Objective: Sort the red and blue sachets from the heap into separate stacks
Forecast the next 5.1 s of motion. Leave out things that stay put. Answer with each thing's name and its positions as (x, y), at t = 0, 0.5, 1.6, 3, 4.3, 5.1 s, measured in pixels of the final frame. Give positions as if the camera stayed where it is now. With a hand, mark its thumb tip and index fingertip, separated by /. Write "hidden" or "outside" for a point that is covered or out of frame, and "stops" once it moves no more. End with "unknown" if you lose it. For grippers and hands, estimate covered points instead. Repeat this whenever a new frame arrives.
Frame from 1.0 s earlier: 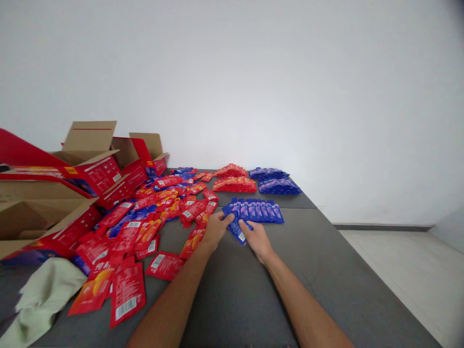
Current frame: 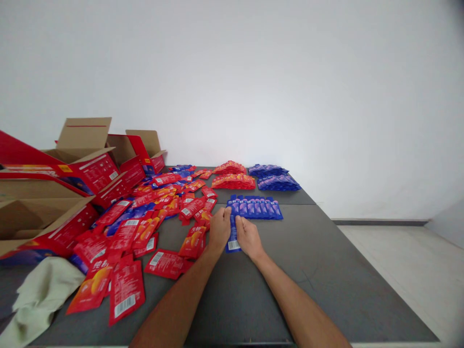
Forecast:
small bunch of blue sachets: (233, 232) (240, 214) (258, 206) (273, 208) stops
left hand: (228, 208)/(230, 218) (244, 218)/(244, 220) (263, 216)/(257, 201) (264, 219)/(258, 205) (162, 213)/(166, 208) (126, 216)/(131, 208)
right hand: (237, 218)/(236, 231) (249, 214)/(239, 212) (266, 214)/(265, 206) (279, 217)/(276, 206) (169, 215)/(159, 209) (155, 219)/(146, 213)

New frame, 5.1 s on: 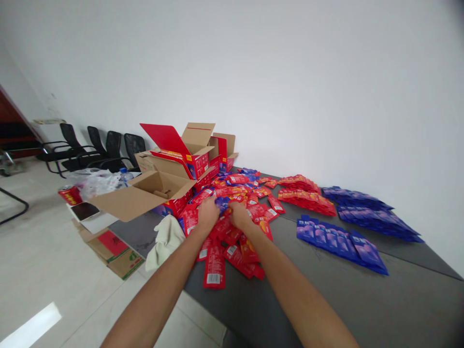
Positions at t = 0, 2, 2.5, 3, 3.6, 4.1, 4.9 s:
blue sachet: (223, 205) (285, 230) (275, 228) (323, 241) (324, 244) (335, 253) (335, 274)
blue sachet: hidden (275, 229) (267, 226) (304, 238) (308, 242) (301, 237) (293, 256)
blue sachet: hidden (275, 240) (266, 236) hidden hidden (308, 260) (294, 265)
red sachet: hidden (292, 235) (278, 259) (278, 259) hidden hidden hidden
left hand: (216, 205)/(218, 199) (271, 231)/(273, 224) (263, 226)/(263, 212) (302, 245)/(307, 236) (312, 247)/(312, 235) (316, 248)/(310, 234) (292, 244)/(287, 237)
right hand: (233, 214)/(227, 207) (294, 238)/(294, 222) (287, 245)/(283, 236) (313, 244)/(314, 228) (317, 251)/(314, 235) (326, 247)/(321, 249) (324, 247)/(326, 259)

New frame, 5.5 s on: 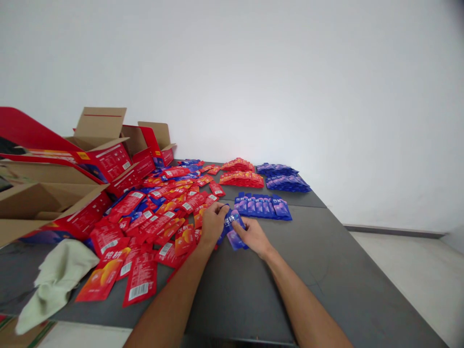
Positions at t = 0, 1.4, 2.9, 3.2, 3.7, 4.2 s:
blue sachet: (237, 232) (275, 203) stops
blue sachet: (225, 226) (243, 235) (243, 223) (247, 217) (254, 221) (253, 229)
left hand: (228, 206)/(229, 210) (242, 220)/(246, 216) (239, 224)/(249, 220) (246, 221)/(245, 215) (251, 227)/(251, 225) (250, 225)/(249, 227)
right hand: (234, 221)/(238, 231) (268, 207)/(275, 204) (246, 228)/(244, 219) (260, 211)/(262, 220) (270, 206)/(271, 219) (262, 210)/(265, 219)

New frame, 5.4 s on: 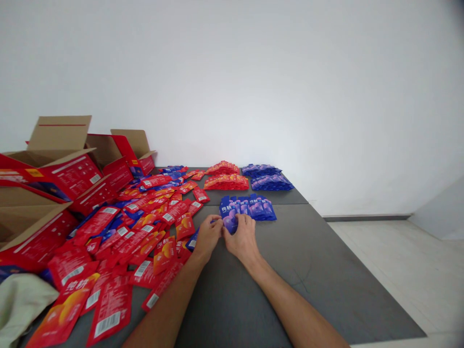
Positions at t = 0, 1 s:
blue sachet: (230, 219) (250, 205)
right hand: (227, 227)/(235, 215) (243, 209)/(251, 206)

